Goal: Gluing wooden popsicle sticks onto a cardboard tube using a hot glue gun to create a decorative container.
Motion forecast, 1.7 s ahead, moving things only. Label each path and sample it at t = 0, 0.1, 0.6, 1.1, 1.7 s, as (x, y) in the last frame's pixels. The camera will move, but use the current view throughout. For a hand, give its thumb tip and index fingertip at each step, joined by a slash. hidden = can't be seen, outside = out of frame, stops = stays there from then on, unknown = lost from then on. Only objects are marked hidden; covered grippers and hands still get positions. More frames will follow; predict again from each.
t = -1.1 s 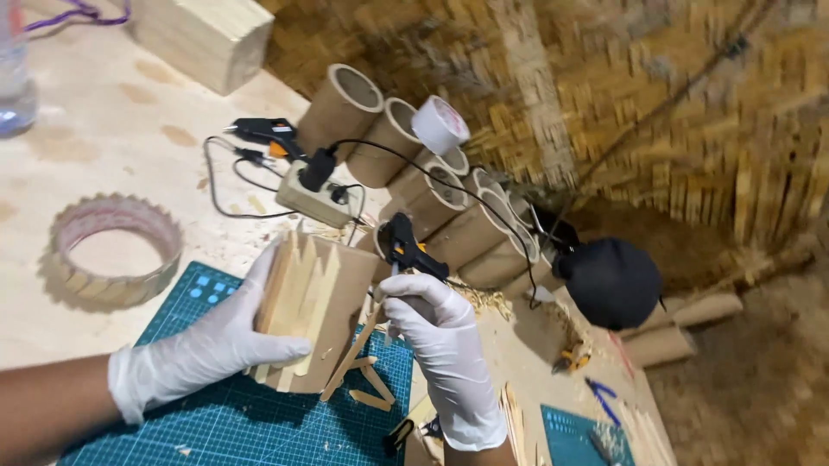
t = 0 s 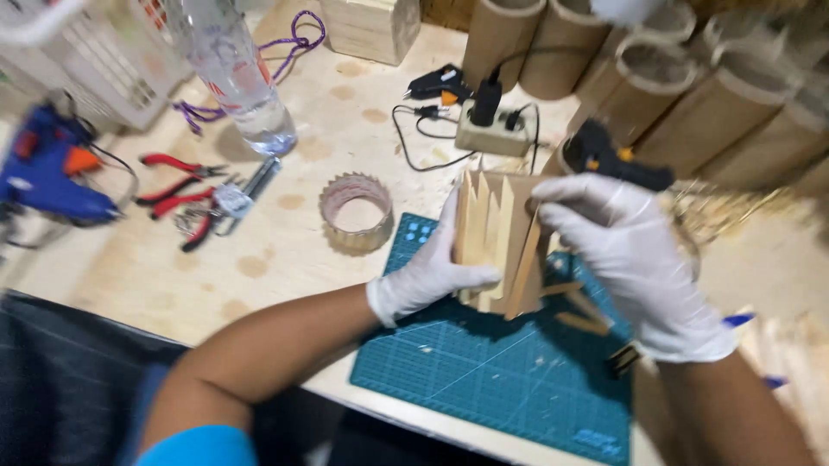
right hand: (542, 214)/(533, 194) (531, 214)/(525, 195) (531, 204)/(519, 184) (538, 202)/(528, 182) (516, 313)/(536, 253)

